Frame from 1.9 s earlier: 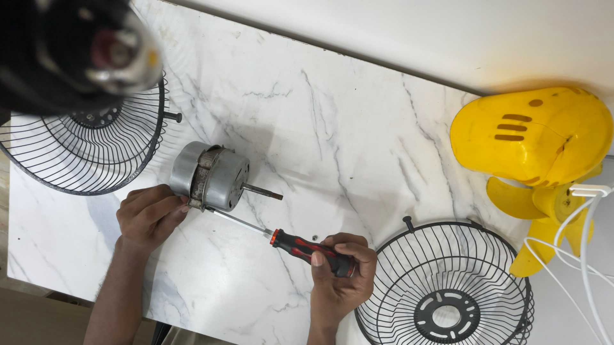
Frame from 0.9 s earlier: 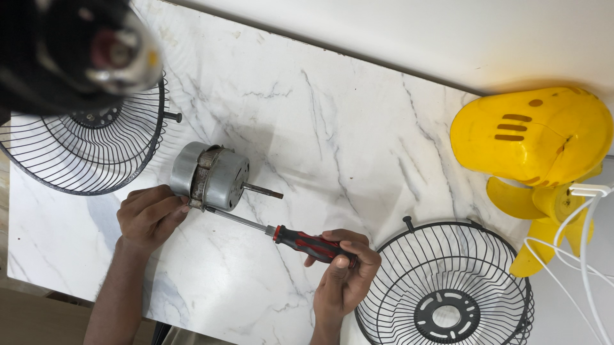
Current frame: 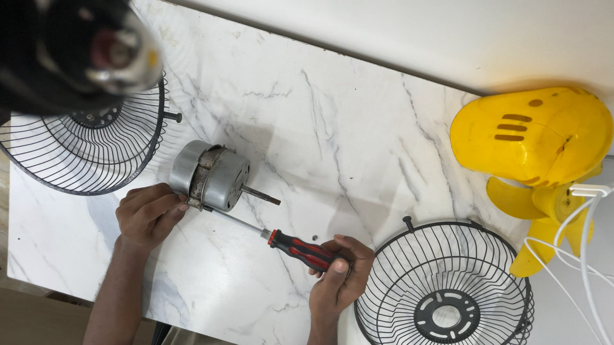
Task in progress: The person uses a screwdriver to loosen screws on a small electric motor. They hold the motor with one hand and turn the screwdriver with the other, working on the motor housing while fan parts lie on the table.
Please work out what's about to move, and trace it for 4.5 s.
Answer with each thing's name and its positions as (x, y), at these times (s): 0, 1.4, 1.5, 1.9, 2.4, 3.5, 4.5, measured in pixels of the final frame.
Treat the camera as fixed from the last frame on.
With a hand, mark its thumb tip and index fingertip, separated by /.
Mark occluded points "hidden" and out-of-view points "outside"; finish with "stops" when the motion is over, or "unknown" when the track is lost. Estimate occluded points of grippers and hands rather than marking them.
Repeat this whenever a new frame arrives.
red and black screwdriver: (290, 245) (294, 237) (294, 236) (293, 236) (294, 236) (289, 241) (303, 239)
left hand: (191, 204)/(176, 198) (193, 206)/(178, 199) (193, 206)/(178, 199) (192, 205)/(177, 199) (192, 205)/(179, 199) (191, 202)/(177, 197) (202, 210)/(187, 201)
right hand: (342, 256)/(341, 237) (332, 258)/(346, 238) (347, 259)/(348, 234) (322, 260)/(341, 247) (338, 249)/(341, 227) (321, 255)/(335, 243) (353, 257)/(367, 235)

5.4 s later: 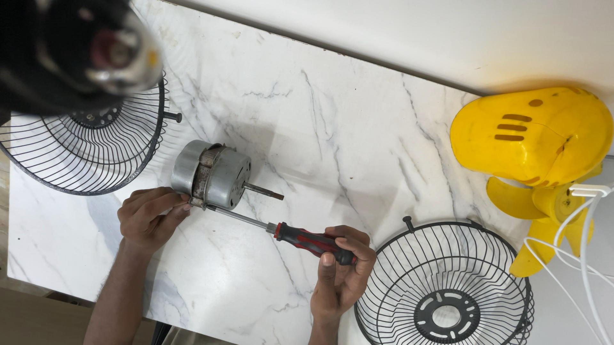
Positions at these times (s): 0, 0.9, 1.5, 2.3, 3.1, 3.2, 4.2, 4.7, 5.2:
red and black screwdriver: (294, 236) (289, 235) (282, 231) (273, 208) (271, 212) (270, 214) (270, 218) (268, 222) (269, 225)
small gray electric motor: (212, 175) (211, 175) (203, 177) (186, 167) stops
left hand: (193, 203)/(178, 198) (189, 204)/(175, 195) (181, 203)/(169, 197) (164, 192)/(150, 187) (162, 190)/(150, 186) (161, 189)/(149, 185) (166, 190)/(152, 184) stops
right hand: (327, 250)/(342, 238) (318, 253)/(327, 247) (309, 243)/(317, 236) (301, 213)/(307, 207) (296, 221)/(301, 209) (291, 225)/(304, 207) (283, 229)/(294, 212) (281, 233)/(289, 220) (287, 239)/(295, 223)

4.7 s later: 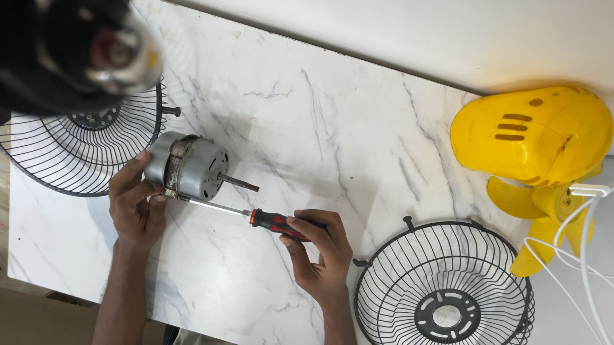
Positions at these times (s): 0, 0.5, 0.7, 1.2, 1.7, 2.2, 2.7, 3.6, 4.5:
red and black screwdriver: (269, 221) (270, 225) (271, 222) (272, 226) (278, 232) (277, 226) (262, 226) (264, 232) (271, 227)
small gray electric motor: (187, 166) (187, 168) (188, 167) (190, 168) (198, 174) (195, 173) (187, 170) stops
left hand: (166, 189)/(153, 185) (167, 191)/(153, 189) (168, 189)/(153, 187) (170, 190)/(160, 191) (176, 195)/(165, 193) (173, 193)/(162, 192) (163, 193)/(148, 192) (167, 195)/(155, 194) (170, 195)/(157, 196)
right hand: (282, 233)/(289, 219) (287, 239)/(295, 223) (288, 236)/(298, 223) (289, 242)/(296, 239) (308, 244)/(322, 230) (304, 238)/(323, 222) (286, 241)/(302, 232) (289, 251)/(302, 234) (293, 240)/(312, 219)

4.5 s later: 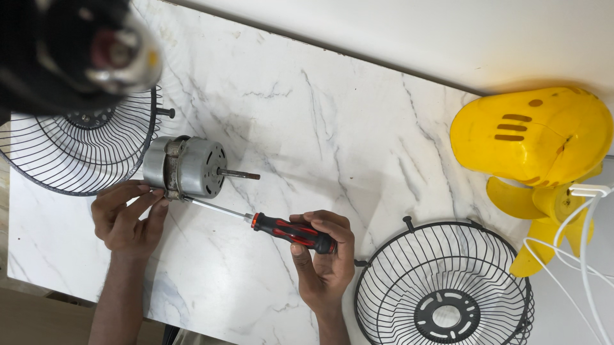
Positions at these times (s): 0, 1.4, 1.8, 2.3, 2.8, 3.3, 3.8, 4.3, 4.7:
right hand: (293, 240)/(312, 219) (308, 228)/(319, 212) (303, 236)/(315, 220) (299, 240)/(322, 217) (301, 241)/(314, 223) (303, 231)/(315, 216) (307, 232)/(320, 215) (311, 238)/(324, 218) (312, 238)/(328, 202)

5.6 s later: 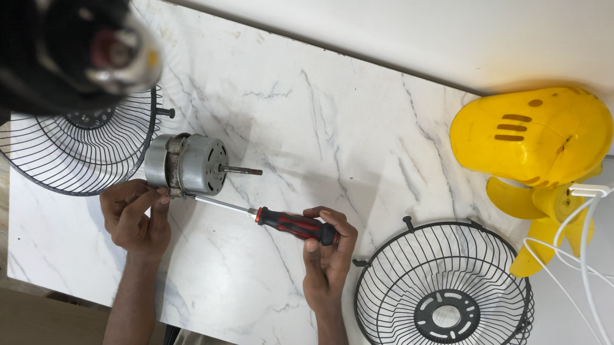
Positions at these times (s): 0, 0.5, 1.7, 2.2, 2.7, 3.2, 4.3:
right hand: (307, 237)/(321, 212) (310, 238)/(323, 221) (321, 243)/(326, 213) (306, 238)/(320, 227) (324, 239)/(322, 217) (306, 243)/(322, 225) (299, 242)/(308, 236)

